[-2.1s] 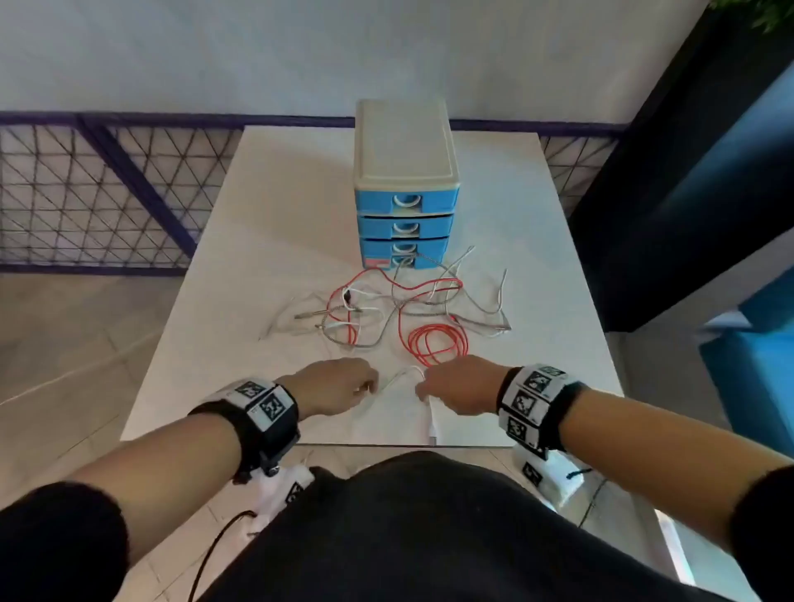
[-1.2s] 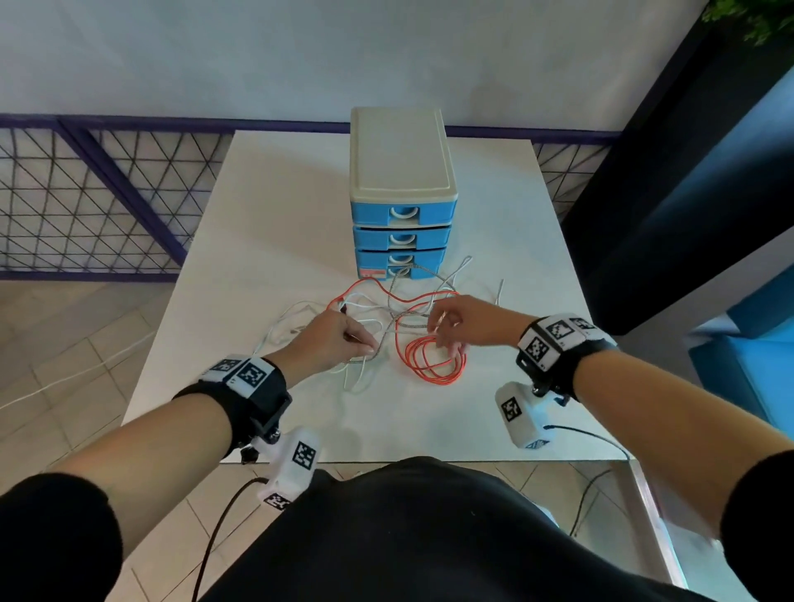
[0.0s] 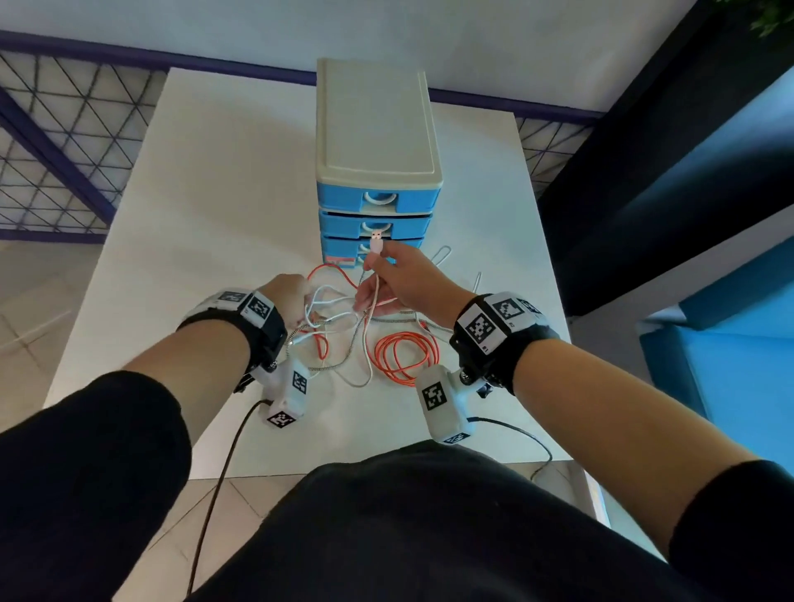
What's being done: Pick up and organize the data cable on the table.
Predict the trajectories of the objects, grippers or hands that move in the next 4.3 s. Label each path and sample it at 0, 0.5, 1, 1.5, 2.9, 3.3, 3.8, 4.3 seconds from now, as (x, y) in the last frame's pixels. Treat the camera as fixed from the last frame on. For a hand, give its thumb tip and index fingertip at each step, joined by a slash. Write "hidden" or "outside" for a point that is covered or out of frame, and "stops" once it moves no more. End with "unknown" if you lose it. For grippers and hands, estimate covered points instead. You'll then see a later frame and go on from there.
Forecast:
bunch of red, white and grey data cables: (360, 317) (356, 314) (342, 300) (352, 288) (358, 258) (376, 266) (386, 280) (395, 290)
left hand: (298, 312)/(303, 316) (302, 324)/(298, 326) (315, 251)/(311, 249) (266, 128)/(269, 122) (395, 96)/(397, 153) (346, 278)/(326, 298) (353, 265)/(343, 217) (369, 361)/(389, 344)
right hand: (368, 255)/(366, 266) (360, 256)/(359, 269) (327, 244)/(329, 260) (355, 201)/(352, 223) (388, 30)/(360, 48) outside (494, 11)/(466, 38) (480, 38)/(450, 63)

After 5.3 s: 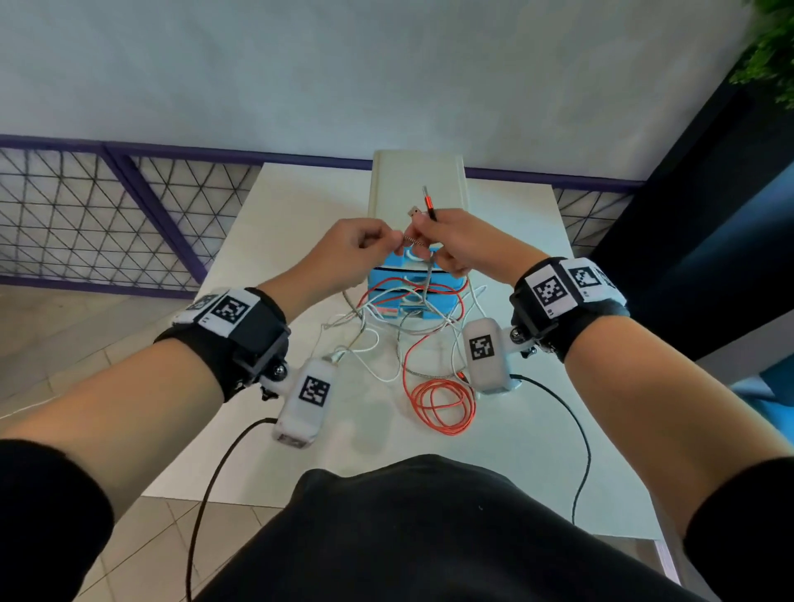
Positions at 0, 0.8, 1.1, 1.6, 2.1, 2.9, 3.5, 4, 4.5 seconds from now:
bunch of red, white and grey data cables: (412, 304) (409, 315) (427, 320) (418, 322) (426, 327) (426, 315) (420, 317) (423, 320) (425, 313)
left hand: (398, 230)/(397, 254) (389, 259)/(381, 282) (365, 246)/(357, 277) (378, 264)/(384, 254) (415, 235)/(384, 202) (389, 326)/(381, 347) (378, 254)/(372, 278) (371, 249)/(366, 234) (394, 223)/(393, 204)
right hand: (414, 211)/(411, 242) (396, 231)/(394, 247) (446, 196)/(449, 228) (430, 178)/(409, 200) (413, 199)/(400, 231) (404, 189)/(408, 217) (397, 274)/(430, 284) (399, 242)/(415, 260) (399, 214)/(393, 239)

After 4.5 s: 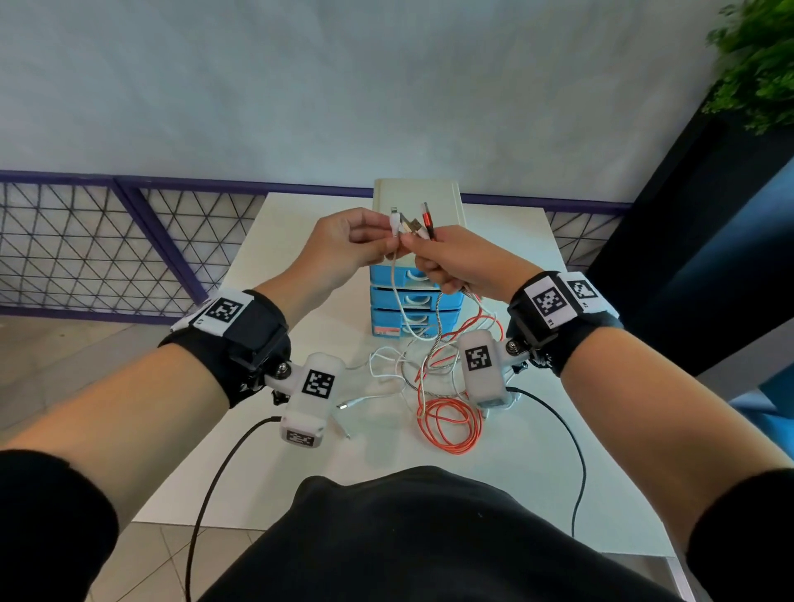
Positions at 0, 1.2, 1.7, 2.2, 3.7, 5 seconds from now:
bunch of red, white and grey data cables: (428, 329) (419, 324) (393, 315) (397, 309) stops
left hand: (396, 244)/(395, 227) (366, 346)/(348, 354) (326, 305)/(313, 324) (392, 261)/(383, 281) (346, 262)/(352, 273) (377, 316)/(359, 316)
right hand: (402, 236)/(395, 260) (444, 220)/(444, 247) (470, 226)/(474, 233) (389, 269)/(404, 270) (449, 259)/(469, 279) (407, 228)/(414, 254)

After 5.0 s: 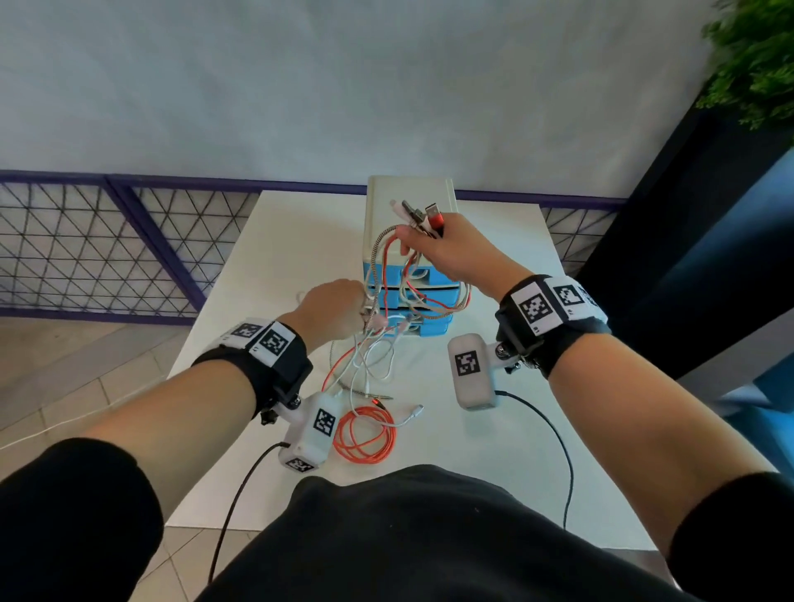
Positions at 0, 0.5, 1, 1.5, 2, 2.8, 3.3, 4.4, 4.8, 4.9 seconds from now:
bunch of red, white and grey data cables: (391, 304) (377, 324) (384, 311) (385, 318) (371, 317) (368, 320) (383, 313) (412, 321) (405, 313) (405, 314)
left hand: (371, 315)/(353, 315) (319, 254)/(335, 274) (359, 294)/(360, 315) (372, 269)/(346, 295) (373, 243)/(373, 273) (348, 237)/(345, 263) (363, 242)/(366, 249) (369, 370)/(387, 383) (386, 358)/(385, 306) (399, 359)/(396, 277)
right hand: (400, 227)/(407, 254) (457, 318)/(481, 324) (414, 266)/(436, 269) (402, 293)/(404, 280) (357, 329)/(405, 328) (426, 342)/(443, 335) (391, 249)/(379, 273) (411, 225)/(418, 254) (414, 195)/(415, 230) (417, 188)/(418, 222)

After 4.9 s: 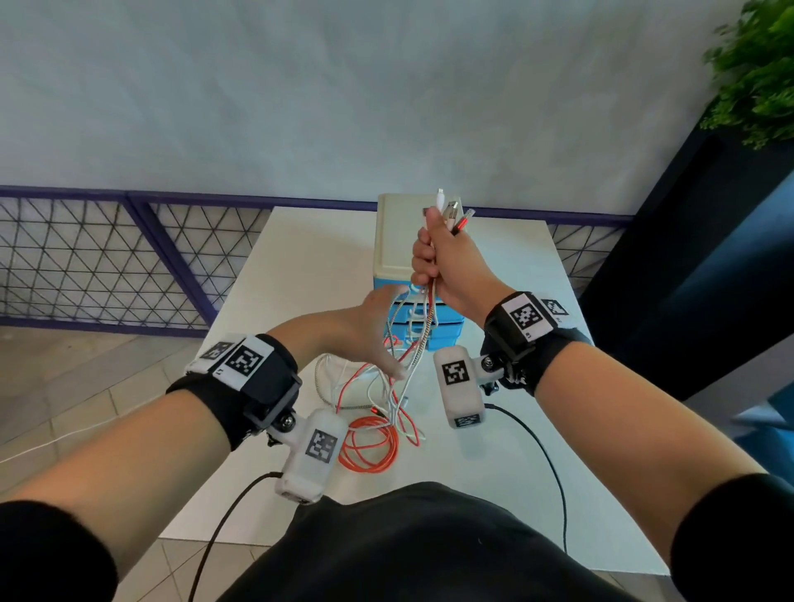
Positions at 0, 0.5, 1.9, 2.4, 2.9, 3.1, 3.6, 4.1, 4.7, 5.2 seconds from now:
bunch of red, white and grey data cables: (416, 329) (399, 337) (413, 310) (410, 316) (440, 295) (444, 283) (440, 297) (405, 302) (417, 342) (418, 333)
coiled orange-red cable: (368, 443) (368, 443) (368, 443) (368, 443) (368, 443) (368, 443) (368, 443) (368, 443) (324, 353) hidden
left hand: (409, 373)/(406, 292) (433, 268)/(426, 308) (340, 380)/(331, 350) (343, 377)/(347, 337) (453, 278)/(452, 303) (452, 282)/(454, 303) (432, 316)/(404, 346) (303, 280)/(303, 279) (406, 319)/(400, 289) (461, 239)/(440, 194)
right hand: (428, 207)/(429, 240) (433, 191)/(432, 228) (533, 168)/(525, 202) (515, 157)/(511, 192) (452, 188)/(452, 219) (440, 194)/(439, 229) (526, 179)/(509, 206) (441, 229)/(455, 258) (439, 246)/(447, 272) (419, 258)/(418, 270)

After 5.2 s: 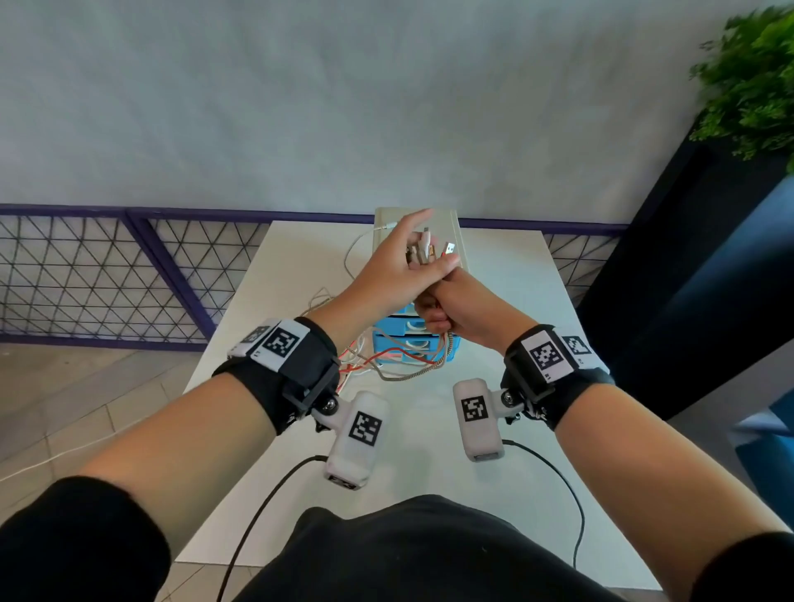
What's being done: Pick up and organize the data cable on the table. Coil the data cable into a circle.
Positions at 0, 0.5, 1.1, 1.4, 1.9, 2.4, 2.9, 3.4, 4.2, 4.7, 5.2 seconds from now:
bunch of red, white and grey data cables: (416, 348) (421, 340) (447, 303) (426, 302) (441, 318) (432, 327) (413, 302) (433, 281) (439, 299) (425, 315) (417, 306)
coiled orange-red cable: hidden hidden (335, 405) (361, 427) stops
left hand: (457, 254)/(434, 210) (438, 239)/(425, 229) (434, 309)/(418, 343) (392, 275)/(397, 300) (408, 283)/(409, 298) (414, 279)/(403, 277) (404, 263)/(388, 309) (412, 292)/(407, 318) (455, 328)/(444, 347) (416, 364)/(411, 351) (383, 346)/(387, 342)
right hand: (415, 272)/(415, 285) (421, 258)/(412, 274) (519, 203)/(503, 221) (470, 221)/(464, 240) (433, 251)/(404, 258) (407, 303)/(386, 312) (409, 301)/(407, 316) (446, 257)/(435, 278) (436, 244)/(437, 265) (461, 210)/(462, 245) (476, 212)/(470, 233)

